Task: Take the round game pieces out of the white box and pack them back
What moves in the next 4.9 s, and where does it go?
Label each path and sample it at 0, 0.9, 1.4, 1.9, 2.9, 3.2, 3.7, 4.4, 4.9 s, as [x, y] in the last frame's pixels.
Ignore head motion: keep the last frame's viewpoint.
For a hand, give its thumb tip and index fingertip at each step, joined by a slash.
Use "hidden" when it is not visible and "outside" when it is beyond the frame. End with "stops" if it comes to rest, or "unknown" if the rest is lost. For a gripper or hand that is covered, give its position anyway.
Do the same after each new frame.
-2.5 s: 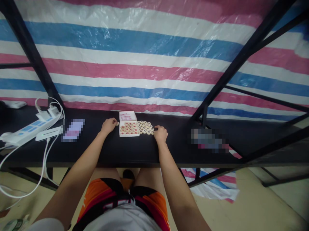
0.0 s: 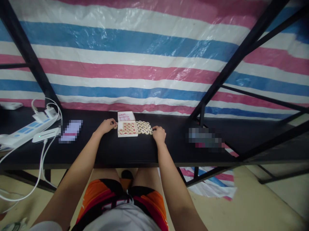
round wooden game piece with red character: [120, 131] [120, 131] [120, 131] [120, 131] [120, 129] [113, 128] [115, 130] hidden hidden
left hand: [117, 124]/[116, 125] [116, 124]/[117, 123] [116, 124]/[117, 124] [122, 126]/[121, 125] [123, 130]/[120, 129] [115, 127]/[112, 127] [118, 127]/[114, 130] [121, 136]/[121, 134] [122, 132]/[121, 132]

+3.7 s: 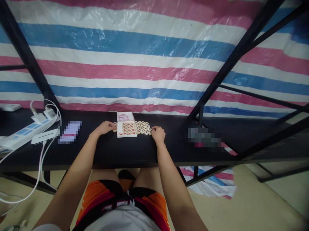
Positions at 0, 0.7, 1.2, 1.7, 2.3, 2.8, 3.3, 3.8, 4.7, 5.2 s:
round wooden game piece with red character: hidden hidden hidden [124, 125] [124, 125] [124, 125] [124, 126] [123, 126] [123, 126] [116, 122]
left hand: [117, 128]/[113, 130] [121, 137]/[121, 135] [122, 133]/[120, 133] [115, 134]/[112, 134] [118, 132]/[113, 132] [123, 127]/[123, 128] [126, 130]/[126, 130] [126, 130]/[124, 131] [125, 130]/[124, 131] [118, 122]/[117, 123]

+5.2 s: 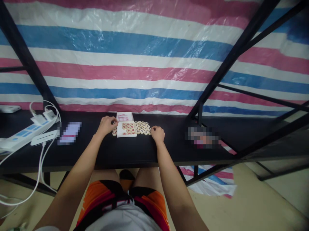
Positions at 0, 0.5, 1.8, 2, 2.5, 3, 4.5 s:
round wooden game piece with red character: [124, 132] [124, 132] [122, 131] [122, 131] [118, 125] [107, 129] [111, 129]
left hand: [117, 123]/[116, 123] [110, 125]/[111, 124] [127, 136]/[124, 134] [127, 136]/[125, 133] [121, 125]/[120, 126] [110, 127]/[107, 129] [111, 126]/[108, 130]

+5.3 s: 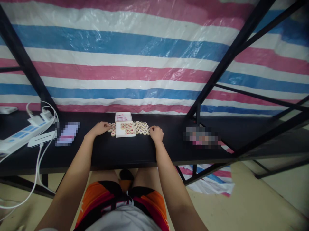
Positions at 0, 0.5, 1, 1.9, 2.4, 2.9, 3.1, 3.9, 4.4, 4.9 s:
left hand: [112, 128]/[108, 130] [112, 128]/[108, 130] [112, 127]/[107, 130] [111, 129]/[107, 130] [111, 127]/[108, 128] [111, 127]/[110, 127] [111, 127]/[109, 128] [110, 126]/[107, 127] [102, 124]/[103, 122] [103, 125]/[103, 125]

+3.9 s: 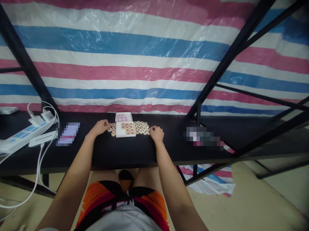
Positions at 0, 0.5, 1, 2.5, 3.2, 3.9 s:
left hand: [111, 126]/[107, 127] [103, 124]/[103, 122] [103, 125]/[104, 125] [116, 124]/[115, 125] [129, 132]/[128, 133] [131, 134]/[131, 134]

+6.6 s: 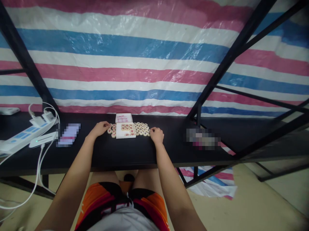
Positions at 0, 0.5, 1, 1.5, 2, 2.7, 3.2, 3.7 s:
round wooden game piece with red character: hidden hidden [123, 128] [123, 128] [123, 128] [123, 130] [113, 129] [108, 135]
left hand: [111, 126]/[111, 127] [110, 126]/[110, 126] [111, 133]/[110, 131] [112, 135]/[105, 131] [125, 129]/[122, 131] [127, 134]/[126, 134] [118, 129]/[116, 128] [109, 134]/[109, 134]
right hand: [152, 130]/[151, 130] [150, 128]/[149, 127] [126, 137]/[126, 136] [126, 138]/[126, 136] [126, 138]/[125, 134] [127, 137]/[127, 136] [127, 137]/[128, 135] [131, 133]/[131, 134]

